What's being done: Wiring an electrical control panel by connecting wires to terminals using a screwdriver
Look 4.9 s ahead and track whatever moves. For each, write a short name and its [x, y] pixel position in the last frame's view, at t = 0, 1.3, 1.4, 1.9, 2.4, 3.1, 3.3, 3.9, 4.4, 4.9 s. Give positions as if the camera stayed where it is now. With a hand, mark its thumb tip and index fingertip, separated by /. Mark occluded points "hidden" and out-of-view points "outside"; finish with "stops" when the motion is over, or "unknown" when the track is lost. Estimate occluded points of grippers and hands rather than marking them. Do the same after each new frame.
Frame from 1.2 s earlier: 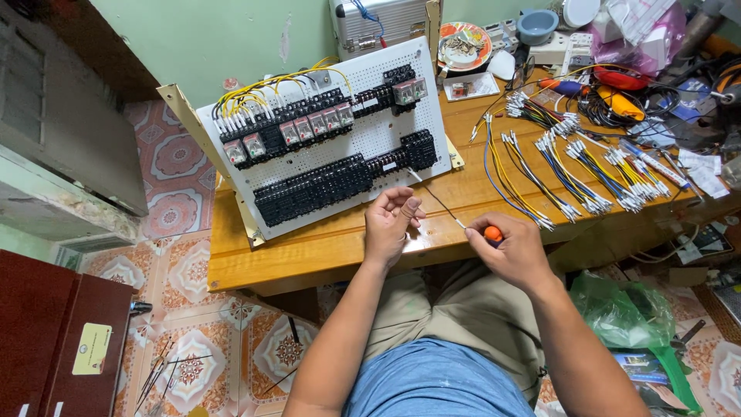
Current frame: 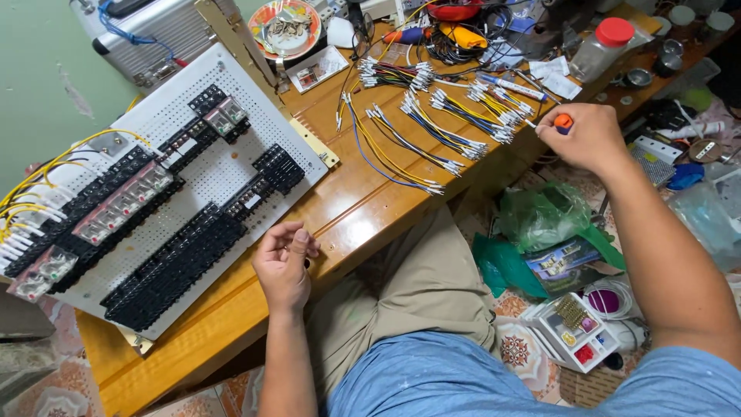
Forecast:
orange and blue screwdriver: [563, 123] [447, 52] [447, 54] [449, 55] [434, 62] [87, 192] outside outside hidden hidden
brown wire with white ends: [501, 109] [403, 65] [403, 67] [401, 70] hidden hidden hidden hidden hidden hidden
thin jumper wire with white ferrule: hidden hidden hidden hidden hidden hidden outside [31, 190] [41, 192] [54, 189]
left hand: [304, 231]/[302, 226] [303, 231]/[301, 226] [303, 232]/[302, 226] [302, 232]/[302, 227] [284, 243]/[279, 234] outside outside [45, 193]/[46, 186] [27, 195]/[37, 196] [26, 196]/[43, 189]
right hand: [545, 127]/[542, 134] [433, 63]/[438, 64] [431, 64]/[436, 67] [431, 68]/[440, 70] [441, 84]/[411, 57] [117, 188]/[55, 179] [31, 239]/outside [22, 260]/outside [19, 261]/outside [27, 256]/outside

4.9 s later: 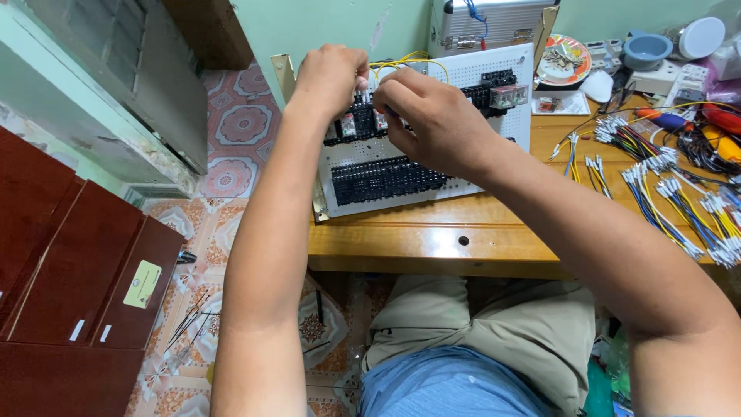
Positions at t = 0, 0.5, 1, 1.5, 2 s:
thin jumper wire with white ferrule: [362, 86] [364, 82] [361, 77] [355, 63] [343, 49]
left hand: [347, 80]/[358, 82] [348, 82]/[359, 82] [350, 82]/[356, 79] [349, 60]/[346, 55] [335, 49]/[332, 51]
right hand: [396, 115]/[383, 107] [352, 121]/[376, 114] [375, 115]/[363, 116] [382, 116]/[376, 124] [380, 114]/[376, 116]

